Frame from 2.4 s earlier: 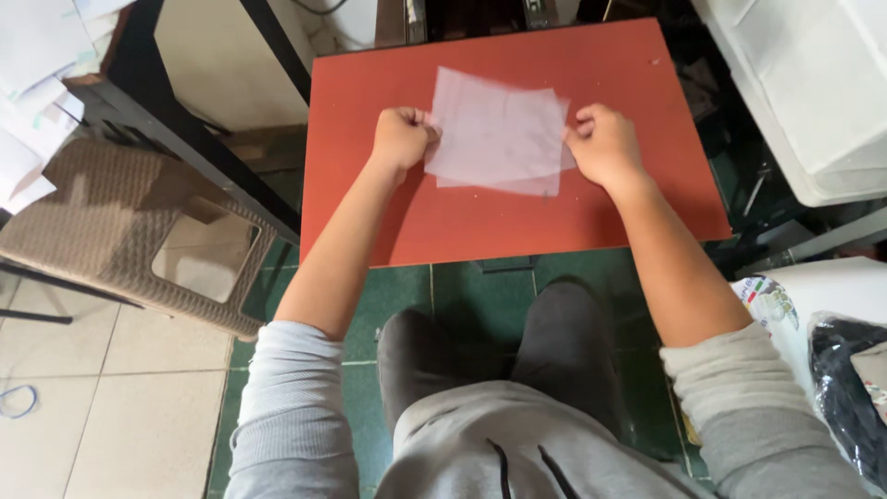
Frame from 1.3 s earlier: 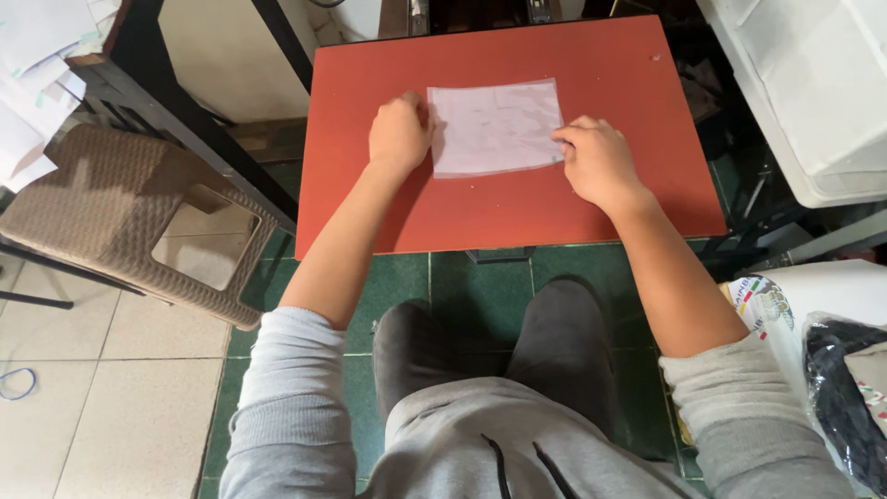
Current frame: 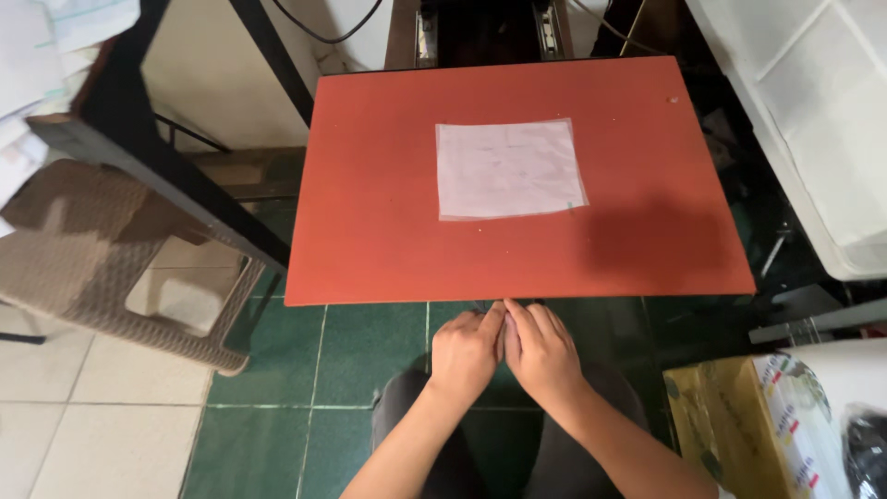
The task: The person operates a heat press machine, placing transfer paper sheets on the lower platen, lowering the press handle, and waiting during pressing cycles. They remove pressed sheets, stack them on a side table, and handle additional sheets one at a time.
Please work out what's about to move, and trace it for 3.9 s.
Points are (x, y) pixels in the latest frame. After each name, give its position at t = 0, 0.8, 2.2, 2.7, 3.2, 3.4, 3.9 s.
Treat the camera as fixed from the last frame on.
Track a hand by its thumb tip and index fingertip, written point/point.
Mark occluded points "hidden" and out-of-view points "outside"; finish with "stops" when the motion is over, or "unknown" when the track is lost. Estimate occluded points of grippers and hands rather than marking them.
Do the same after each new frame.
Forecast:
left hand: (499, 324)/(501, 303) (499, 379)/(499, 359) outside/(26, 470) outside outside outside outside
right hand: (509, 320)/(509, 299) (516, 373)/(516, 359) (163, 363)/(180, 329) (70, 275)/(102, 251) outside outside outside

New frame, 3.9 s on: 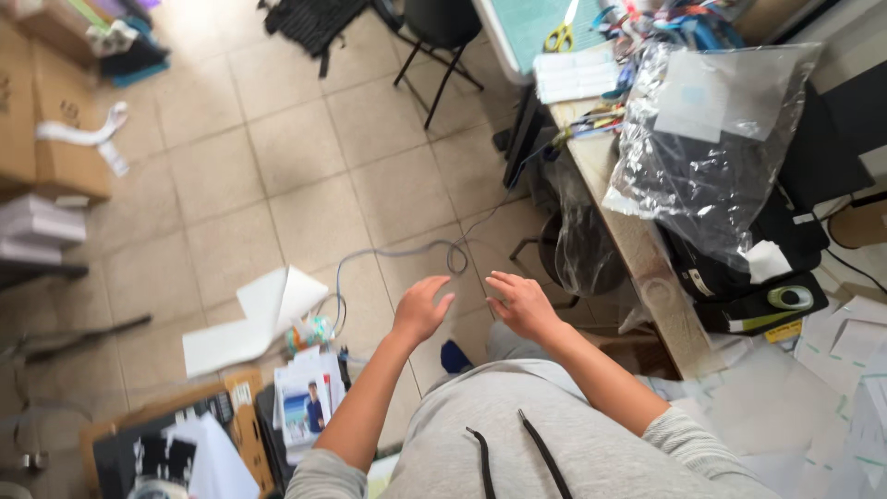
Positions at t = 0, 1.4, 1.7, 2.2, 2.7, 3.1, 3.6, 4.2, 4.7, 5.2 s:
white transfer paper with green marks: (575, 73) (588, 42) (589, 37) outside (596, 179) (544, 419) outside outside outside outside
left hand: (451, 296)/(446, 278) (547, 106)/(545, 97) (543, 111)/(544, 105) (568, 111)/(563, 118) (577, 222)/(571, 233) (533, 378)/(534, 381) outside outside outside outside
right hand: (491, 302)/(490, 280) (525, 132)/(562, 125) (519, 130)/(553, 127) (559, 117)/(573, 112) (562, 297)/(567, 301) (477, 448)/(482, 453) outside outside outside outside

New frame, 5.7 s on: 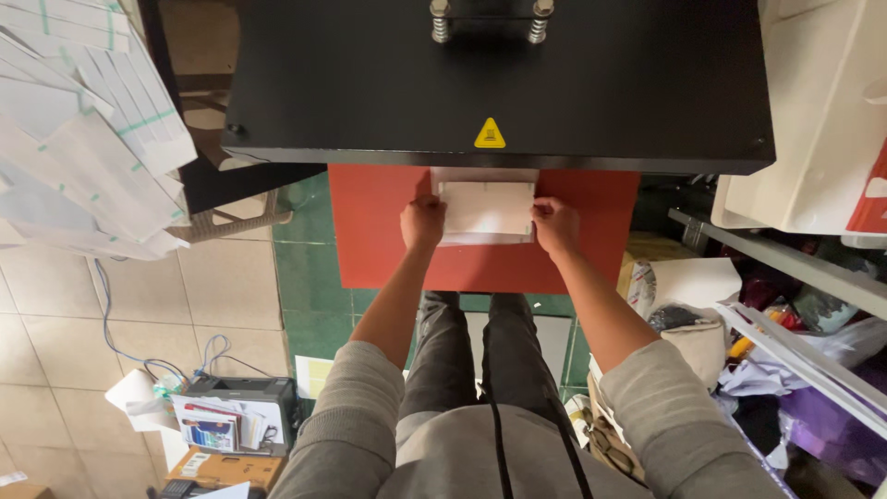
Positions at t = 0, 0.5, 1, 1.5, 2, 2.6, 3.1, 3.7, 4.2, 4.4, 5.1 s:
white transfer paper with green marks: (486, 208) (502, 212) (467, 194) (467, 194) (467, 194) hidden hidden hidden hidden hidden hidden
red sliding heat press platen: (484, 216) (484, 216) (484, 216) (482, 207) (481, 189) (415, 186) stops
black heat press lid with lever handle: (492, 69) (492, 69) (492, 69) (492, 69) (492, 69) (492, 69) (529, 25) (485, 39) (484, 56) (483, 59) (489, 83)
left hand: (448, 193)/(442, 189) (441, 199)/(438, 192) (482, 285)/(480, 280) (470, 267)/(466, 247) (475, 216)/(471, 193) (501, 211)/(498, 188) outside (546, 14)/(542, 0) (523, 175)/(513, 166) (516, 182)/(508, 181) (513, 188)/(507, 183)
right hand: (524, 196)/(528, 190) (520, 201)/(525, 194) (489, 296)/(479, 286) (483, 297)/(467, 267) (482, 248)/(476, 213) (501, 252)/(499, 228) outside (594, 30)/(593, 34) (527, 168)/(526, 171) (521, 180)/(523, 184) (510, 177)/(510, 173)

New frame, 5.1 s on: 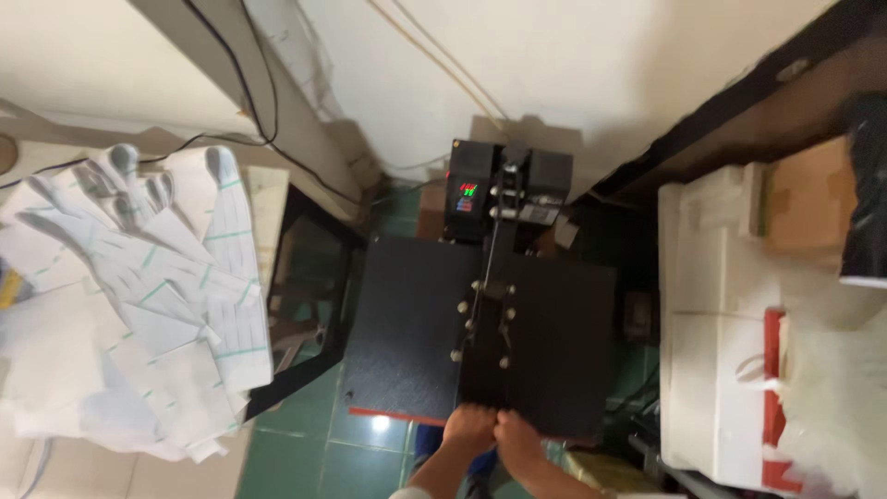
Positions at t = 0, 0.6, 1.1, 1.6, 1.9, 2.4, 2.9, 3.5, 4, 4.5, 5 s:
left hand: (496, 424)/(492, 418) (498, 416)/(492, 411) (492, 426)/(490, 388) outside outside outside outside outside outside (1, 473)/(10, 445) outside/(149, 498)
right hand: (495, 418)/(495, 413) (499, 419)/(498, 424) (494, 427)/(495, 403) outside outside/(385, 481) outside outside outside outside/(36, 488) (164, 442)/(182, 397) outside

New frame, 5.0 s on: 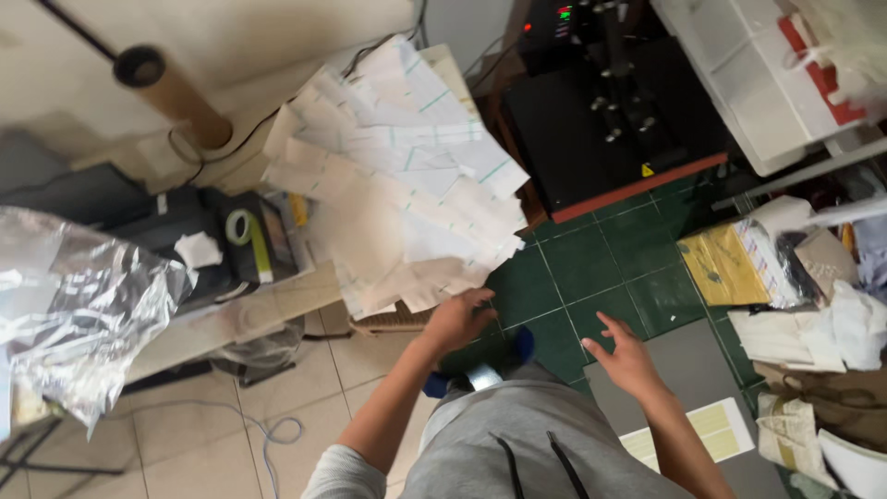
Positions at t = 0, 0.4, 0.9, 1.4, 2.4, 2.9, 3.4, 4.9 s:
left hand: (492, 315)/(489, 293) (538, 338)/(531, 321) (604, 316)/(592, 298) (643, 286)/(634, 272) (648, 147)/(631, 135) (669, 139)/(642, 131) (679, 146)/(651, 142) (672, 134)/(647, 129)
right hand: (583, 342)/(597, 310) (600, 332)/(601, 307) (644, 306)/(635, 283) (682, 280)/(673, 268) (707, 155)/(696, 148) (699, 110)/(682, 101) (712, 105)/(697, 99) (710, 114)/(694, 105)

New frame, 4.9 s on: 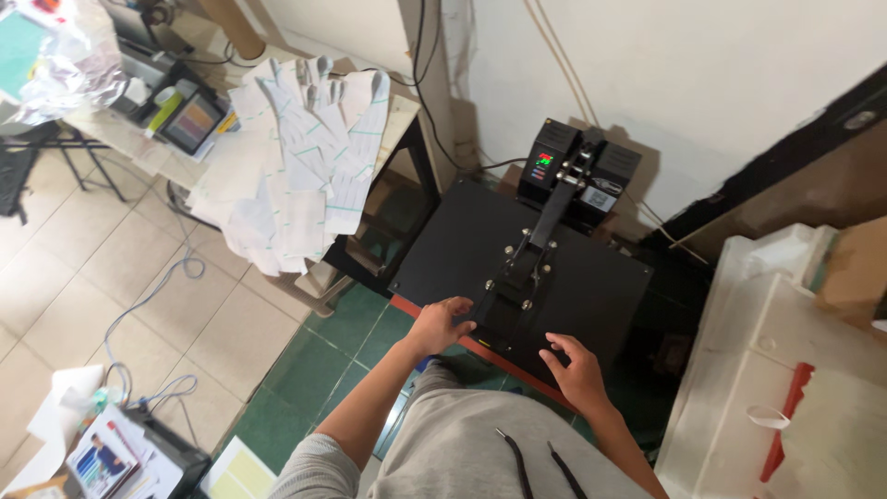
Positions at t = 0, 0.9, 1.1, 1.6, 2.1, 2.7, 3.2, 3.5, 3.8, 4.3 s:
left hand: (472, 327)/(469, 305) (427, 352)/(418, 314) (411, 350)/(410, 312) (372, 345)/(377, 312) (355, 345)/(359, 304) (308, 331)/(304, 307) (321, 323)/(321, 307) (341, 324)/(343, 307) (366, 332)/(373, 313) (396, 358)/(407, 338)
right hand: (542, 353)/(547, 335) (471, 343)/(475, 321) (461, 343)/(466, 321) (435, 363)/(452, 332) (411, 362)/(439, 319) (349, 334)/(356, 301) (362, 330)/(372, 305) (379, 343)/(395, 319) (400, 355)/(421, 333) (424, 386)/(448, 367)

